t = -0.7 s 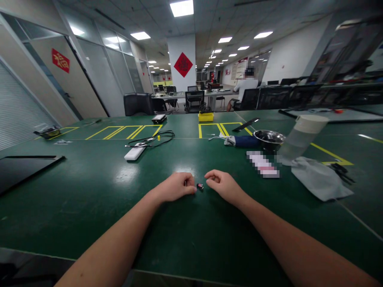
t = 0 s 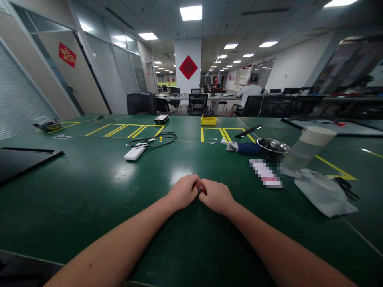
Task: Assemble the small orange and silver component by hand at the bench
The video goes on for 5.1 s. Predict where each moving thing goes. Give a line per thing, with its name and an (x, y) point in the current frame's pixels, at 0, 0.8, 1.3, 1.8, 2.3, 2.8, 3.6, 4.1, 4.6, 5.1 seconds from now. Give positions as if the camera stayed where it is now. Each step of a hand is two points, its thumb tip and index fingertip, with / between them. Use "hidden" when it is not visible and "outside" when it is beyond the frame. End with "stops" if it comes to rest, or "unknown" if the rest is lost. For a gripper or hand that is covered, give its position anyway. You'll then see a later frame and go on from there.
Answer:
small silver and red part: (200, 189) (203, 180) stops
left hand: (197, 187)/(201, 189) (200, 180)/(201, 180) (200, 184)/(202, 180) (200, 182)/(202, 181) (200, 185)/(202, 183) (199, 184)/(201, 182) (194, 174)/(199, 179) (193, 172)/(199, 177) (199, 181)/(200, 180) (197, 177)/(200, 180)
right hand: (202, 191)/(202, 190) (204, 182)/(204, 178) (204, 183)/(203, 178) (203, 183)/(201, 180) (204, 182)/(202, 180) (204, 182)/(201, 180) (205, 179)/(203, 177) stops

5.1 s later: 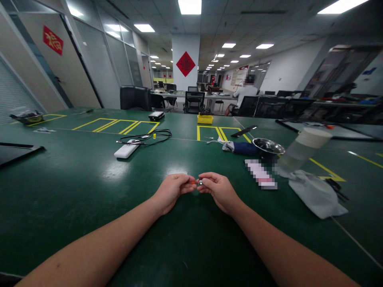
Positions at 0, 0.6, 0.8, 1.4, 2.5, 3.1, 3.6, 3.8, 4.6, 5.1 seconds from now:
left hand: (192, 177)/(196, 181) (190, 176)/(197, 180) (190, 176)/(196, 180) (191, 177)/(197, 180) (193, 178)/(198, 180) (193, 179)/(198, 181) (196, 185)/(197, 183) (194, 180)/(197, 181) (196, 185)/(197, 181) (193, 178)/(197, 181)

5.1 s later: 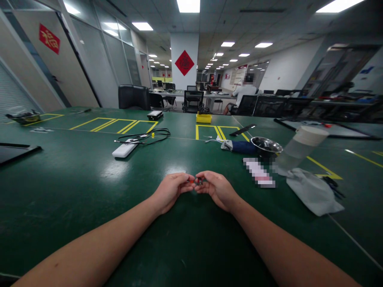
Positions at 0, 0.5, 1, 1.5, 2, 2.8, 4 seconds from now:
left hand: (191, 176)/(195, 179) (191, 178)/(195, 179) (191, 183)/(193, 181) (190, 177)/(195, 180) (193, 185)/(193, 181) (191, 176)/(196, 180) (194, 184)/(194, 181)
right hand: (204, 174)/(198, 176) (202, 179)/(199, 176) (201, 179)/(197, 177) (205, 175)/(198, 176) (199, 184)/(197, 176) (201, 181)/(198, 177) (200, 184)/(197, 177)

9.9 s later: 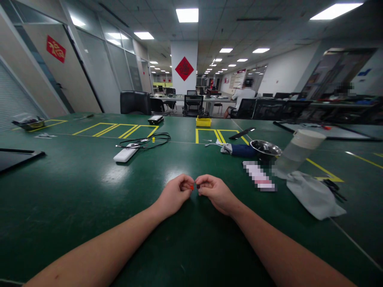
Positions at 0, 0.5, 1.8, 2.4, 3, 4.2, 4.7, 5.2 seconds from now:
right hand: (199, 192)/(197, 184) (199, 193)/(198, 184) (199, 188)/(198, 184) (198, 191)/(198, 185) (198, 192)/(199, 181) (199, 196)/(194, 178) (198, 194)/(193, 176) (196, 194)/(193, 182)

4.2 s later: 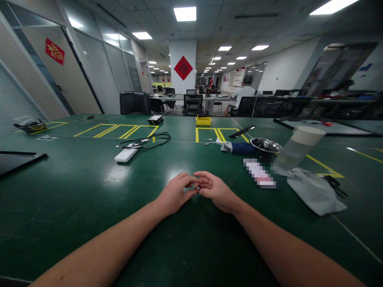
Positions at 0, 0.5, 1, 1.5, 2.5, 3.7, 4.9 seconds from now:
small silver and red part: (197, 187) (195, 185) (195, 183) (194, 184) (193, 179) (195, 183) (198, 187)
left hand: (194, 193)/(200, 185) (194, 191)/(198, 185) (194, 190)/(198, 184) (193, 189)/(200, 183) (191, 185)/(196, 178) (192, 189)/(194, 184) (193, 187)/(196, 185)
right hand: (199, 193)/(195, 176) (199, 192)/(193, 174) (197, 192)/(193, 180) (197, 191)/(194, 179) (199, 187)/(196, 179) (196, 188)/(197, 184) (198, 187)/(198, 184)

